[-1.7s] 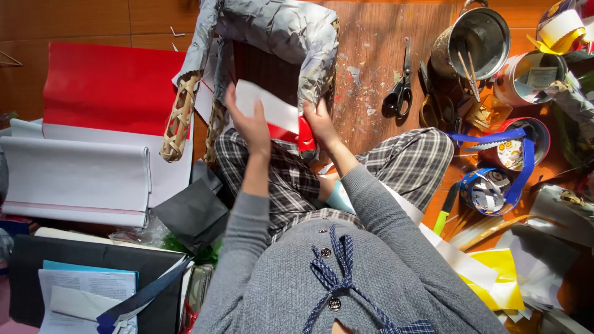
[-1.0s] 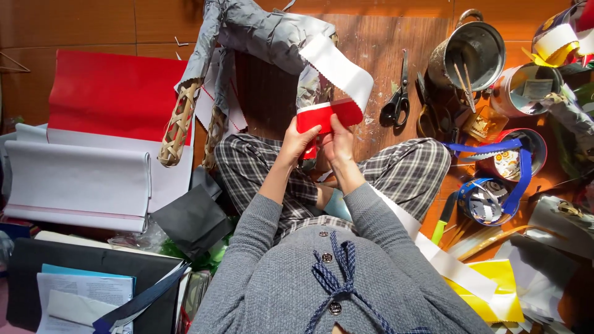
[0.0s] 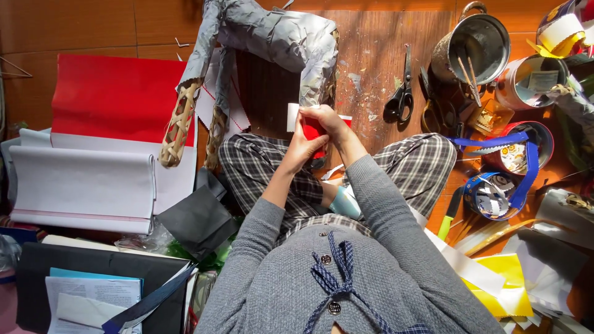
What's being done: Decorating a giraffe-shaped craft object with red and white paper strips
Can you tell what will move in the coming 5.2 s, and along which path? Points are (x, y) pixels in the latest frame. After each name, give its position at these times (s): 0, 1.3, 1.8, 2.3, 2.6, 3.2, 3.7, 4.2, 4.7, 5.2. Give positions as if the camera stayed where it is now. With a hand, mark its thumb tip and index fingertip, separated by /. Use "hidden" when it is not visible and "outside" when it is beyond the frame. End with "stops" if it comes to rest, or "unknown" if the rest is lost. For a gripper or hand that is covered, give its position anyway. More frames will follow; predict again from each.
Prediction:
paper-covered bamboo giraffe figure: (269, 39) (259, 46) (259, 45) (262, 46) (261, 45) (264, 40) (263, 36) (256, 38) (260, 45) (260, 45)
red and white paper strip: (314, 124) (329, 109) (328, 108) (313, 118) (296, 112) (309, 89) (315, 89) (309, 82) (303, 89) (300, 90)
wooden glue stick: (467, 79) (467, 79) (467, 79) (467, 79) (467, 79) (467, 79) (469, 59) (440, 67) (347, 107) (322, 115)
left hand: (329, 135)/(302, 106) (322, 120)/(293, 96) (317, 119)/(287, 98) (314, 127)/(291, 102) (331, 120)/(299, 95) (311, 93)/(287, 65) (317, 100)/(299, 70) (309, 86)/(303, 69) (293, 85)/(295, 70) (304, 105)/(295, 76)
right hand: (297, 111)/(302, 119) (329, 107)/(336, 104) (356, 112)/(361, 110) (303, 108)/(303, 113) (309, 78)/(292, 96) (353, 82)/(358, 71) (471, 82)/(472, 78) (430, 93)/(428, 87) (360, 125)/(353, 107) (351, 137)/(328, 119)

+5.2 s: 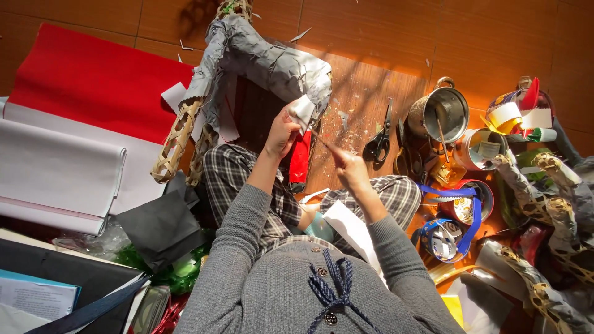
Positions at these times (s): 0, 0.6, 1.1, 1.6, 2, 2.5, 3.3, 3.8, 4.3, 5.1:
red and white paper strip: (302, 113) (314, 121) (306, 118) (302, 115) (298, 118) (300, 119) (300, 119) (305, 121) stops
wooden glue stick: (320, 139) (394, 136) (446, 133) stops
left hand: (302, 127)/(299, 100) (298, 105)/(313, 103) (288, 100)/(299, 93) (316, 122)/(296, 105) (318, 126)/(300, 104) (323, 128)/(305, 105) (321, 128)/(300, 102) (329, 128)/(302, 102) (329, 129)/(307, 104) (330, 140)/(305, 107)
right hand: (341, 164)/(325, 144) (422, 122)/(422, 121) (318, 120)/(316, 126) (321, 119)/(318, 124) (317, 116)/(313, 118) (313, 117)/(309, 112) (319, 119)/(322, 108) (333, 102)/(314, 113) (320, 104)/(320, 101) (334, 98)/(311, 95)

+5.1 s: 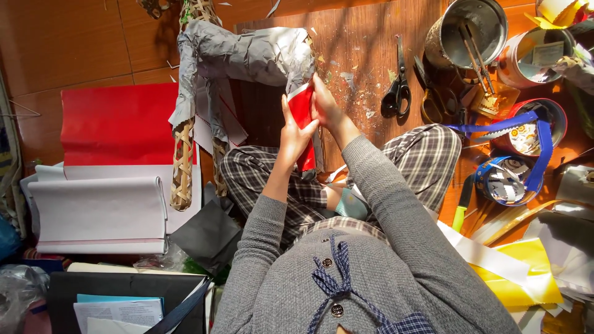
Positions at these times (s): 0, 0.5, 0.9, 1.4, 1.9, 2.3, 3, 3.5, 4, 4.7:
paper-covered bamboo giraffe figure: (243, 56) (248, 57) (251, 19) outside outside stops
red and white paper strip: (300, 105) (302, 105) (306, 72) (397, 29) stops
black paper square: hidden hidden hidden hidden hidden hidden (526, 325) (527, 322) (549, 325) (545, 317)
left hand: (319, 120)/(283, 94) (188, 210)/(194, 193) (148, 155)/(144, 142) (263, 127)/(248, 105) (233, 136)/(232, 131) (254, 140)/(239, 144) (250, 138)/(237, 150) (249, 138)/(235, 153) (248, 131)/(237, 144) (251, 130)/(240, 144)
right hand: (314, 71)/(291, 77) (321, 138)/(301, 142) (300, 138)/(300, 117) (417, 101)/(423, 94) (442, 126)/(434, 130) (476, 228)/(478, 221) outside (523, 323)/outside (536, 331)/(543, 332) (509, 315)/(536, 327)

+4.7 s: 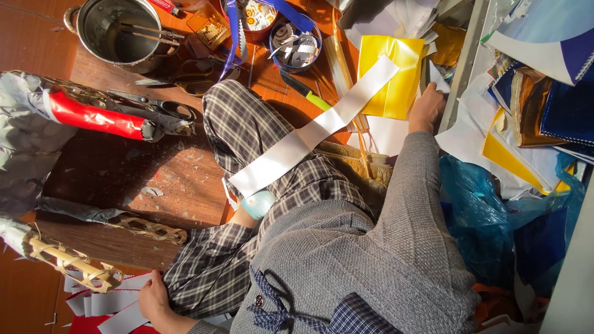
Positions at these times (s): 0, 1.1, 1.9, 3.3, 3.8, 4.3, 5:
paper-covered bamboo giraffe figure: (28, 153) (28, 153) (28, 153) (28, 153) (28, 153) (18, 159) (47, 165)
black paper square: (425, 76) (279, 73) (200, 232) (161, 264) (106, 310) (119, 272) (153, 251)
black paper square: hidden (285, 55) (289, 87) stops
left hand: (153, 273)/(166, 286) (168, 277)/(176, 276) (184, 255)/(186, 245) (143, 289)/(147, 273) (108, 325)/(128, 280) (105, 274)/(121, 264) (113, 247)/(107, 243)
right hand: (415, 104)/(430, 88) (291, 71)/(315, 81) (175, 213)/(153, 185) (152, 253)/(126, 241) (133, 290)/(127, 288) (97, 264)/(91, 255) (123, 265)/(90, 270)

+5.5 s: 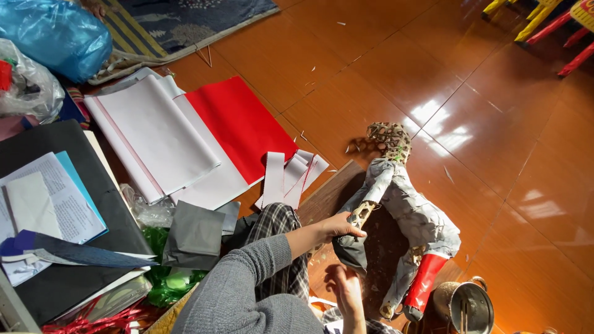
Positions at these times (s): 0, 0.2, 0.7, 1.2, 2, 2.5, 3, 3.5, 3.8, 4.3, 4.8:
paper-covered bamboo giraffe figure: (408, 209) (407, 207) (415, 209) (425, 210) (406, 218) (395, 221) (415, 214) (457, 218) (471, 218) (451, 214) (425, 208)
long red and white paper strip: outside outside outside outside outside outside outside (491, 322) outside outside (427, 284)
black paper square: (350, 251) (348, 248) (348, 244) (337, 243) (343, 242) (339, 239) (328, 237) (338, 242) (345, 244) (339, 241) (335, 243)
left hand: (365, 234)/(361, 223) (364, 235)/(360, 227) (380, 242)/(365, 232) (364, 233)/(353, 226) (363, 242)/(359, 231) (354, 241)/(354, 229) (343, 238)/(342, 229) (354, 244)/(355, 232) (359, 245)/(360, 238) (358, 242)/(357, 231) (357, 229)/(353, 227)
right hand: (332, 267)/(327, 270) (355, 241)/(353, 247) (353, 241)/(359, 239) (353, 236)/(369, 233) (352, 257)/(351, 249) (355, 259)/(351, 249) outside (472, 314)/(476, 319) (455, 289)/(453, 297) (482, 306)/(478, 293) (363, 240)/(372, 227)

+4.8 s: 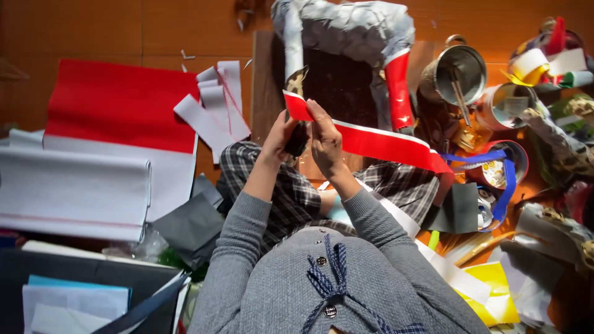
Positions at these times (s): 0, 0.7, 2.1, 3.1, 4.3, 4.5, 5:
paper-covered bamboo giraffe figure: (343, 28) (348, 32) (357, 26) (363, 25) (350, 22) (348, 20) (342, 25)
long red and white paper strip: (371, 142) (349, 128) (372, 127) (255, 70) (321, 111) (310, 111) (328, 70)
black paper square: (297, 139) (296, 143) hidden hidden (300, 154) (301, 153) hidden
left hand: (303, 110)/(302, 108) (278, 122)/(281, 130) (312, 131)/(291, 113) (292, 54)/(277, 30) (312, 126)/(283, 100) (311, 128)/(272, 100) (343, 103)/(362, 60)
right hand: (311, 121)/(307, 103) (316, 145)/(309, 136) (311, 120)/(306, 121) (283, 142)/(302, 107) (286, 114)/(286, 114) (287, 114)/(288, 113) (300, 112)/(308, 111)

